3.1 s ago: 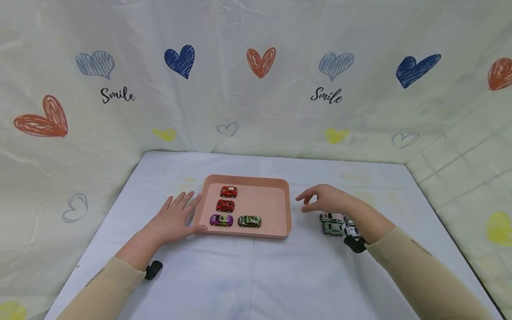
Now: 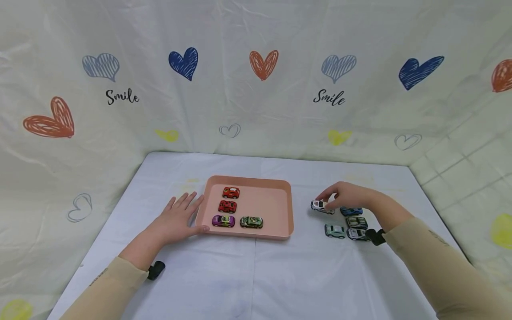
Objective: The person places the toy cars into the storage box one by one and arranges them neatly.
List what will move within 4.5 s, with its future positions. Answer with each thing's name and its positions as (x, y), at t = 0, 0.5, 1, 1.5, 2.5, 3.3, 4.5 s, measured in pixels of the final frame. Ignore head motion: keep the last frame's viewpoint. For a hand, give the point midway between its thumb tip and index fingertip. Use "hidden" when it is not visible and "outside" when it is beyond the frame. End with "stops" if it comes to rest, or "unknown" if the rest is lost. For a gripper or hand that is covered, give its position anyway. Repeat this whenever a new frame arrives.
white and pink toy car: (322, 206) (304, 200) (279, 197) (262, 199) (254, 208) stops
right hand: (328, 206) (309, 200) (283, 197) (266, 198) (258, 208) (255, 208) (279, 204)

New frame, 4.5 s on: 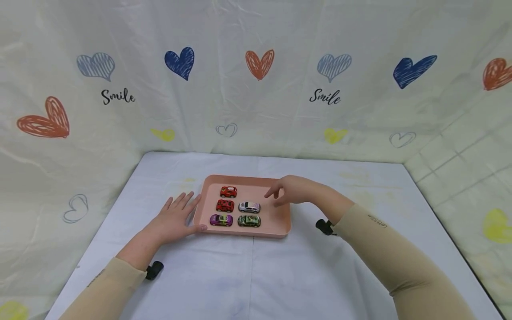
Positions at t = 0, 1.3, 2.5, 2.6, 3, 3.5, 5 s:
mint green toy car: hidden (332, 227) (330, 223) (327, 222) (318, 210) (292, 197) (251, 192)
right hand: (277, 202) (338, 231) (335, 224) (334, 223) (322, 212) (297, 200) (254, 192)

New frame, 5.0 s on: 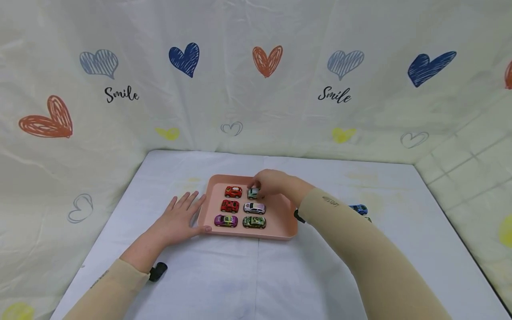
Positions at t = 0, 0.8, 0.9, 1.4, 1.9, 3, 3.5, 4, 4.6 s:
right hand: (259, 193) (258, 192) (259, 193) (264, 194) (279, 191) (338, 205) (359, 206) stops

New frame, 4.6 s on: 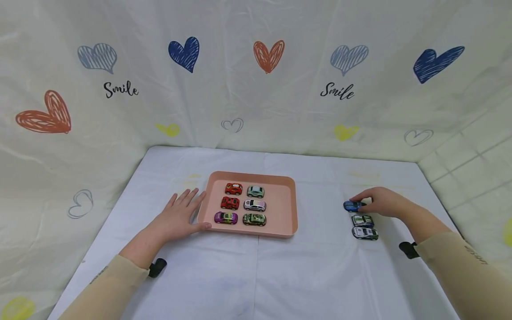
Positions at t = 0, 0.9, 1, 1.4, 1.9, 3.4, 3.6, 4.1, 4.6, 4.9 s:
blue toy car: (354, 206) (339, 195) (334, 194) (308, 187) (282, 186) (277, 191) stops
right hand: (361, 208) (345, 197) (341, 195) (315, 187) (290, 188) (282, 192) (282, 192) (282, 192) (287, 189) (297, 192)

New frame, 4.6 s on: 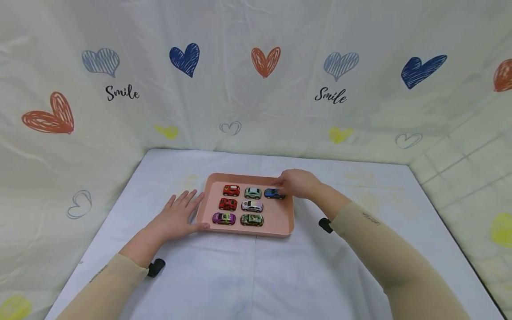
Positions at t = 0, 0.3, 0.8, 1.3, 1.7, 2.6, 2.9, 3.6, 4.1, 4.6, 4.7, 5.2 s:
green and white toy car: (356, 220) (356, 220) (356, 220) (356, 220) (357, 219) (360, 217) (359, 215) (338, 205) (307, 198) (284, 199) (282, 200) (277, 206)
right hand: (283, 190) (293, 192) (322, 206) (355, 221) (361, 224) (363, 223) (362, 221) (342, 209) (311, 201) (287, 201) (285, 202) (279, 209)

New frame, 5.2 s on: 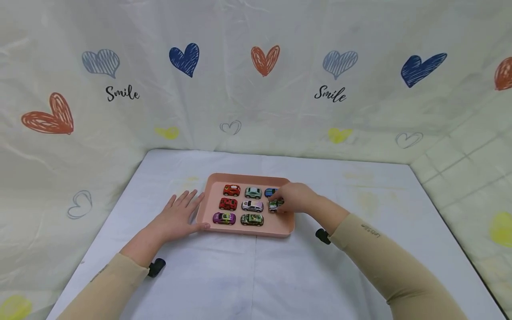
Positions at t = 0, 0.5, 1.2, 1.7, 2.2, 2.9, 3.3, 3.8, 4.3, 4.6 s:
white and black toy car: (359, 231) (359, 231) (359, 231) (359, 231) (359, 231) (359, 231) (360, 231) (360, 231) (357, 228) (349, 223)
right hand: (280, 208) (278, 209) (279, 207) (288, 203) (312, 209) (350, 226) (363, 234) (362, 235) (359, 232) (352, 226)

